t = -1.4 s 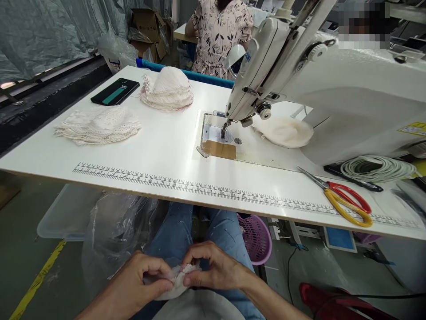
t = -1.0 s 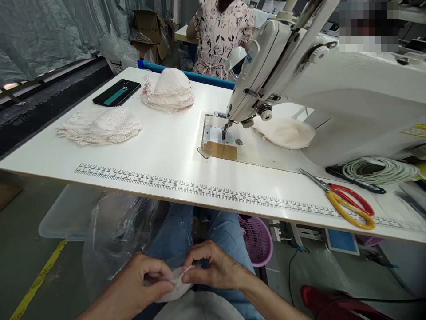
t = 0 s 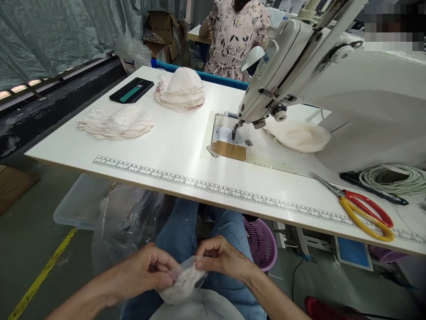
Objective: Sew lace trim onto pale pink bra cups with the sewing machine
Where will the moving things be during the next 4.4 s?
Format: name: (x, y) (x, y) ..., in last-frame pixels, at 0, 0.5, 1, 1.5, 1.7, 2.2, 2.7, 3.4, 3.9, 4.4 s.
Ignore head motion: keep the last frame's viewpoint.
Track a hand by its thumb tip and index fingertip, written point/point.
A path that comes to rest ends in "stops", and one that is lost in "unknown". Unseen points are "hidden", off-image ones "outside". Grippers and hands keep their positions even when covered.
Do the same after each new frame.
pale pink lace cup piece with mesh lining: (183, 283) (180, 278) (187, 280) (215, 257) (247, 253) (260, 269) (247, 268) (246, 250) (241, 266) (247, 274)
pale pink lace cup piece: hidden hidden hidden (191, 240) (161, 169) (159, 158) stops
left hand: (181, 277)/(188, 283) (190, 260)/(187, 275) (197, 254)/(184, 275) (201, 216)/(188, 229) (169, 121)/(162, 134) (267, 259)/(241, 258) (253, 256)/(230, 262) (253, 243)/(231, 252) (248, 256)/(232, 271) (244, 254)/(224, 269)
right hand: (196, 267)/(195, 267) (195, 262)/(194, 262) (200, 267)/(197, 263) (243, 236)/(231, 238) (259, 231)/(246, 234) (267, 249)/(249, 244) (258, 259)/(251, 264) (281, 261)/(271, 265) (242, 272)/(241, 262) (263, 267)/(255, 270)

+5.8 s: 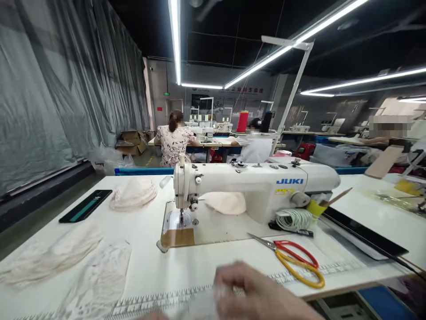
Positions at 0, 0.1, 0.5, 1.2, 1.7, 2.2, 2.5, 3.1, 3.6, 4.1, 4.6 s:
pale pink lace cup piece with mesh lining: (200, 308) (200, 271) (187, 255) (189, 230) (185, 229) (185, 229) (185, 228) (184, 223) (184, 226) (182, 224) (182, 221)
right hand: (212, 309)/(219, 310) (204, 255)/(210, 252) (187, 251)/(191, 247) (194, 225)/(189, 221) (190, 233)/(189, 237) (190, 233)/(191, 239) (190, 233)/(192, 240) (186, 242)/(188, 229) (185, 247)/(186, 231) (185, 244)/(184, 231) (180, 246)/(180, 235)

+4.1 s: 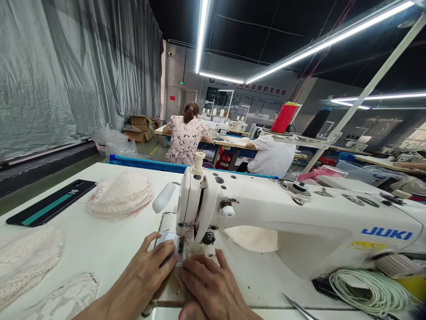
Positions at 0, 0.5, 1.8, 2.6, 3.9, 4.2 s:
left hand: (175, 263)/(183, 258) (163, 259)/(173, 255) unknown
right hand: outside/(182, 275) outside/(174, 283) unknown

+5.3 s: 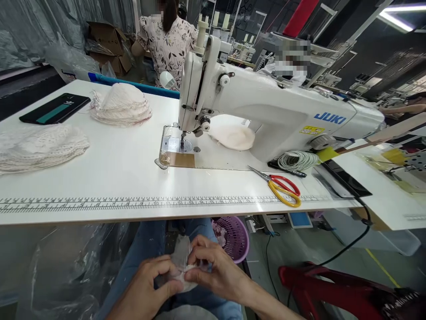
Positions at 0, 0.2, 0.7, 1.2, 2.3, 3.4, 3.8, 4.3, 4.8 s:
pale pink lace cup piece with mesh lining: (181, 265) (173, 279) (172, 289) (178, 293) (167, 300) stops
left hand: (183, 277)/(175, 290) (177, 276)/(175, 290) (162, 302)/(164, 307) (168, 307)/(167, 316) outside outside (164, 310)/(167, 314) (159, 305)/(158, 316) (161, 306)/(157, 319)
right hand: (184, 279)/(188, 274) (179, 302)/(183, 284) (182, 291)/(192, 284) (186, 288)/(183, 287) (182, 281)/(181, 286) (175, 303)/(177, 298) (174, 304)/(177, 299) (165, 306)/(171, 303) (164, 312)/(172, 305)

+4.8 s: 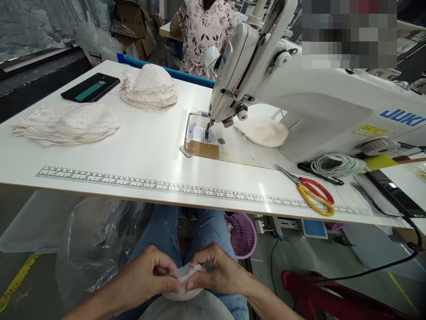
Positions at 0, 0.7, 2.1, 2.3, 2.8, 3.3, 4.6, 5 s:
pale pink lace cup piece with mesh lining: (184, 283) (176, 290) (181, 286) (181, 291) (189, 290) (189, 292) (230, 280) (208, 289)
left hand: (181, 285)/(176, 296) (173, 300)/(179, 300) (186, 294)/(185, 287) (189, 293)/(179, 294) (193, 294)/(183, 290) (193, 288)/(186, 296) (239, 283)/(217, 279) (226, 279)/(214, 282)
right hand: (185, 292)/(189, 286) (191, 285)/(189, 282) (183, 288)/(184, 285) (189, 287)/(191, 287) (194, 292)/(195, 287) (195, 288)/(195, 284) (324, 193)/(317, 189) (314, 196)/(313, 194)

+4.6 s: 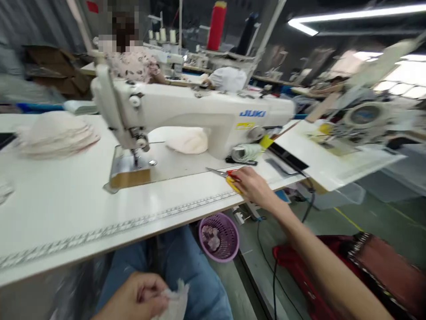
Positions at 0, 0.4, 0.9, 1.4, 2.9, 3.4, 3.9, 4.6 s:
pale pink lace cup piece with mesh lining: (173, 304) outside outside outside outside outside outside outside
red and yellow scissors: (231, 178) (231, 185) (196, 298) (192, 305) (191, 305) (188, 305) (190, 297) (187, 305)
left hand: (174, 304)/(166, 310) (157, 309)/(161, 317) (154, 319)/outside (154, 314)/outside outside (148, 308)/outside (147, 304)/outside (141, 319)/outside
right hand: (234, 180)/(231, 178) (229, 185)/(232, 182) outside/(187, 285) outside/(187, 293) outside/(190, 298) outside/(192, 301) outside/(197, 300) outside/(193, 302)

